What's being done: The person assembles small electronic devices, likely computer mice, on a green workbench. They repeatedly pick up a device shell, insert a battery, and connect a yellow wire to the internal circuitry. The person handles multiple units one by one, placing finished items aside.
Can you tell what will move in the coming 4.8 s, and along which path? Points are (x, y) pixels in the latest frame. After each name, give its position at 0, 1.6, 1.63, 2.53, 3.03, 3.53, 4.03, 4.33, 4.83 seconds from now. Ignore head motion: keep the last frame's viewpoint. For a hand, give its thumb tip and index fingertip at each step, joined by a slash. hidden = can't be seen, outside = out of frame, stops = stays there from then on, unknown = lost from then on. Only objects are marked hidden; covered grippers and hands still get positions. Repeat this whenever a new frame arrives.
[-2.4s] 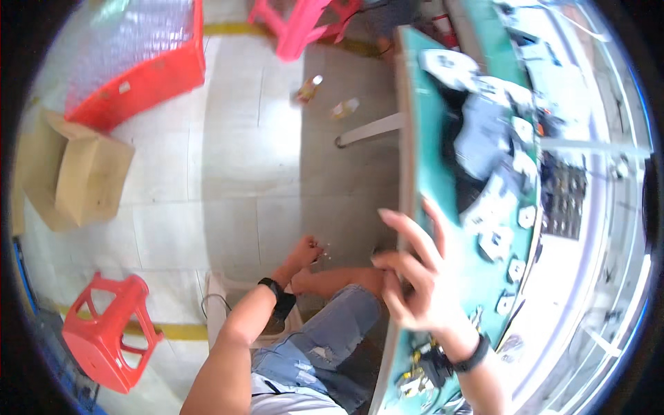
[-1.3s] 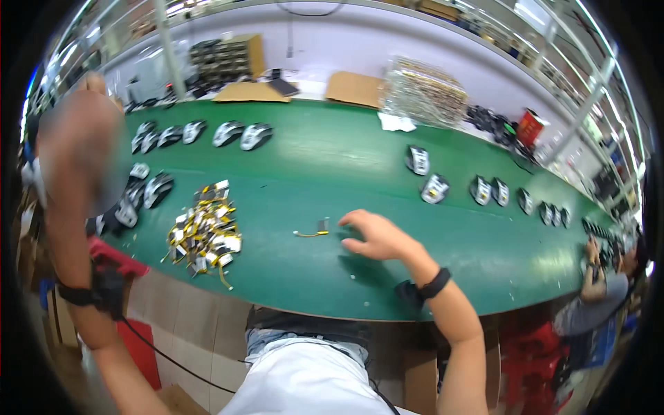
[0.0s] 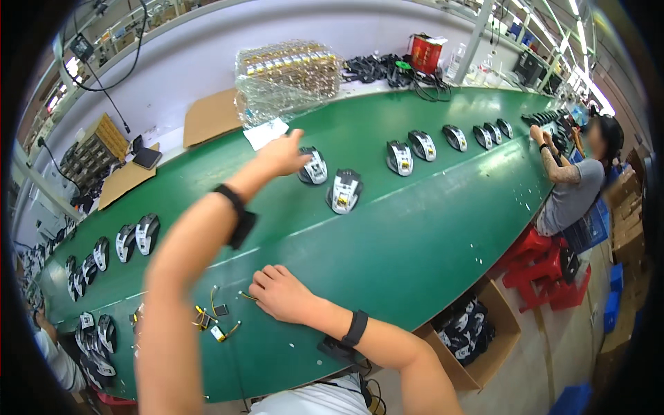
black and silver mouse shell: (312, 166) (180, 317) (185, 317) (190, 310) (161, 340) (163, 337) (157, 339) (150, 340) (120, 344)
left hand: (308, 164)/(295, 143) (213, 313)/(220, 280) (220, 316)/(225, 281) (208, 288)/(211, 266) (168, 307)/(188, 283) (173, 309)/(190, 288) (168, 315)/(182, 293) (161, 316)/(175, 292) (147, 352)/(156, 290)
right hand: (260, 305)/(258, 293) (253, 294)/(258, 295) (257, 290)/(261, 293) (258, 274)/(261, 275) (221, 340)/(215, 341) (221, 341)/(214, 339) (225, 348)/(215, 345) (226, 349)/(214, 341) (214, 346)/(208, 342)

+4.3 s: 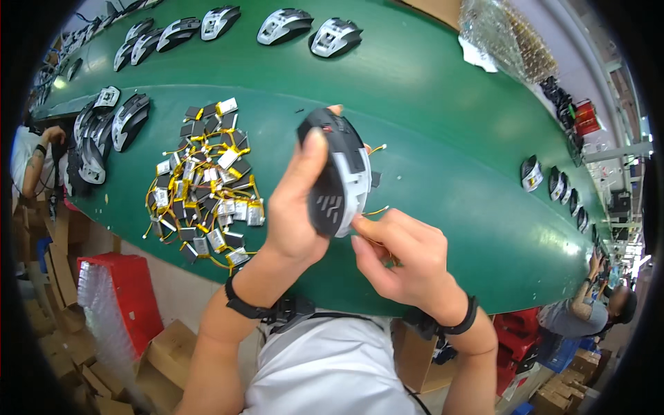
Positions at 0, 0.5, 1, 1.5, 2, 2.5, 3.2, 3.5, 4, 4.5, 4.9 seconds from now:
black and silver mouse shell: (335, 173) (390, 166) (412, 178) (354, 166) (330, 171) (360, 176) (363, 171) (343, 163) (333, 143) (336, 147) (357, 151)
small battery with yellow wire: hidden (353, 261) (382, 253) (427, 187) (356, 206) (371, 223) (377, 201) (358, 187) (346, 177) (345, 179) (360, 193)
left hand: (294, 131)/(336, 112) (293, 196)/(340, 88) (324, 216)/(347, 103) (306, 141)/(339, 107) (297, 130)/(334, 117) (317, 132)/(357, 126) (305, 134)/(345, 123) (281, 137)/(324, 122) (270, 127)/(320, 106) (276, 124)/(327, 108) (279, 122)/(346, 100)
right hand: (366, 238)/(367, 222) (371, 230)/(346, 215) (367, 230)/(344, 216) (419, 193)/(421, 175) (362, 197)/(371, 186) (360, 217)/(375, 205) (365, 222)/(376, 214) (351, 222)/(355, 201) (359, 233)/(348, 199) (361, 233)/(347, 202) (429, 196)/(423, 172)

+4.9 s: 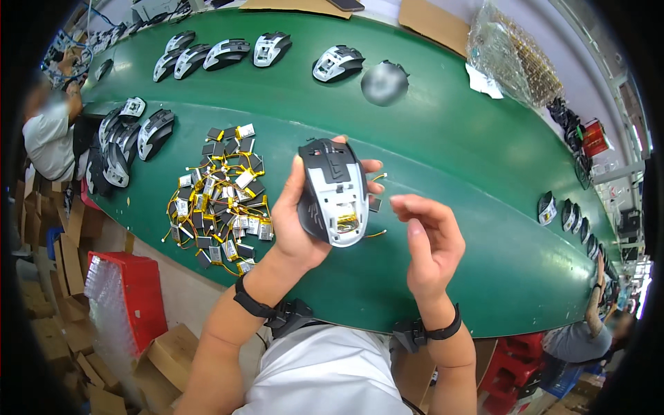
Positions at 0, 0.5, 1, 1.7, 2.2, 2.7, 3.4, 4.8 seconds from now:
black and silver mouse shell: (333, 192) (469, 157) (508, 178) stops
black and silver mouse shell: (385, 83) (385, 83) (385, 83) (337, 168) (330, 168) (328, 161) (337, 191) (335, 194)
small battery with yellow wire: (347, 220) (437, 204) (511, 189) (511, 189) (511, 189) (511, 189) hidden hidden
left hand: (287, 155)/(345, 137) (340, 177)/(348, 152) (347, 190)/(349, 174) (299, 146)/(351, 139) (291, 148)/(339, 142) (293, 149)/(335, 136) (313, 163)/(351, 154) (318, 168)/(347, 165)
right hand: (413, 223)/(408, 202) (457, 152)/(468, 141) (387, 84)/(416, 70) (418, 156)/(422, 152) (368, 178)/(377, 178) (376, 185)/(380, 179) (367, 224)/(373, 216) (371, 236)/(362, 227)

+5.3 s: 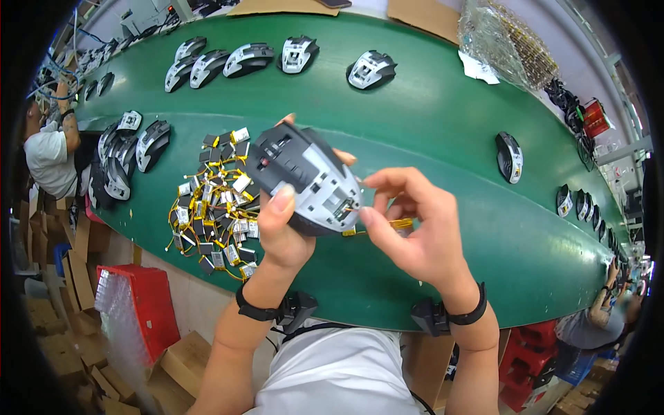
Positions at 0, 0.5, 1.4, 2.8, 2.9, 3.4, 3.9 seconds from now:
black and silver mouse shell: (306, 179) (328, 186) (330, 185) (309, 181) (310, 183) (309, 181) (318, 185)
small battery with yellow wire: (400, 223) (407, 169) (346, 215) (329, 195) (330, 197) (332, 196) (336, 203)
left hand: (283, 188)/(299, 119) (297, 169)/(335, 139) (302, 162)/(348, 156) (278, 162)/(320, 156) (278, 163)/(321, 157) (278, 163)/(320, 154) (280, 169)/(330, 137)
right hand: (366, 215)/(367, 190) (402, 173)/(393, 158) (354, 232)/(353, 211) (340, 223)/(342, 204) (346, 228)/(340, 203) (351, 237)/(331, 208) (392, 239)/(373, 220)

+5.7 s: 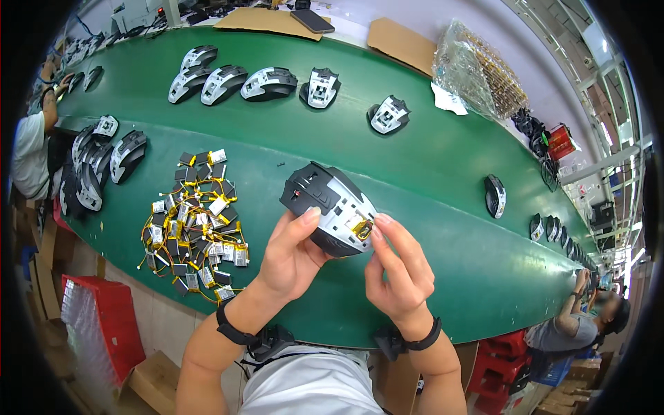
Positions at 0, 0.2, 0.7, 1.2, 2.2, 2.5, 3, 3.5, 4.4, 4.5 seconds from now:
black and silver mouse shell: (330, 209) (330, 213) (328, 205) (326, 208) (335, 209) (335, 207) (447, 171) (474, 188) stops
black and silver mouse shell: (388, 115) (388, 115) (388, 115) (388, 115) (388, 115) (388, 115) (388, 115) (413, 122) (289, 193) (287, 195)
small battery with yellow wire: (359, 227) (358, 233) (354, 220) (354, 231) (343, 228) (348, 225) (418, 211) (479, 198) stops
small battery with yellow wire: hidden hidden hidden hidden hidden hidden (300, 213) (315, 220) (333, 228) (335, 225)
left hand: (306, 212)/(339, 196) (307, 213)/(336, 197) (305, 209)/(326, 190) (300, 212)/(325, 193) (301, 206)/(335, 197) (302, 206)/(331, 195) (336, 222)/(346, 207) (307, 199)/(321, 191) (251, 176)/(297, 162) (246, 178)/(292, 163)
right hand: (382, 248)/(376, 230) (382, 251)/(374, 235) (366, 262)/(364, 235) (365, 260)/(372, 224) (366, 258)/(374, 228) (369, 259)/(381, 228) (434, 176)/(455, 157) (392, 119)/(410, 102) (313, 224)/(331, 221) (314, 219)/(331, 218)

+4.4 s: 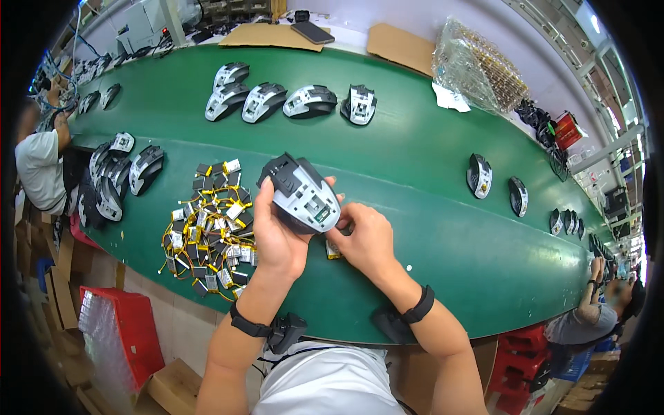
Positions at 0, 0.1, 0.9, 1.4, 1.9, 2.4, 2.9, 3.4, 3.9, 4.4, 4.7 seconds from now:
black and silver mouse shell: (300, 194) (298, 196) (315, 199) (330, 207) (338, 221) (341, 226) (343, 228) (343, 228) (328, 222) (309, 214) (316, 224)
small battery with yellow wire: (345, 228) (347, 225) hidden hidden hidden hidden hidden hidden hidden (344, 269) hidden
left hand: (264, 180)/(307, 166) (260, 182)/(302, 167) (282, 179)/(324, 173) (296, 187)/(339, 185) (310, 193)/(343, 191) (316, 195)/(348, 201) (321, 197)/(347, 201) (320, 194)/(349, 203) (304, 193)/(339, 201) (280, 219)/(300, 165) (309, 238)/(307, 165)
right hand: (326, 225)/(343, 221) (327, 220)/(343, 218) (370, 215)/(366, 214) (371, 243)/(373, 239) (361, 256)/(364, 252) (365, 257)/(366, 253) (370, 260)/(369, 252) (364, 255)/(364, 253) (354, 264)/(348, 255) (347, 249)/(335, 241) (348, 256)/(337, 251)

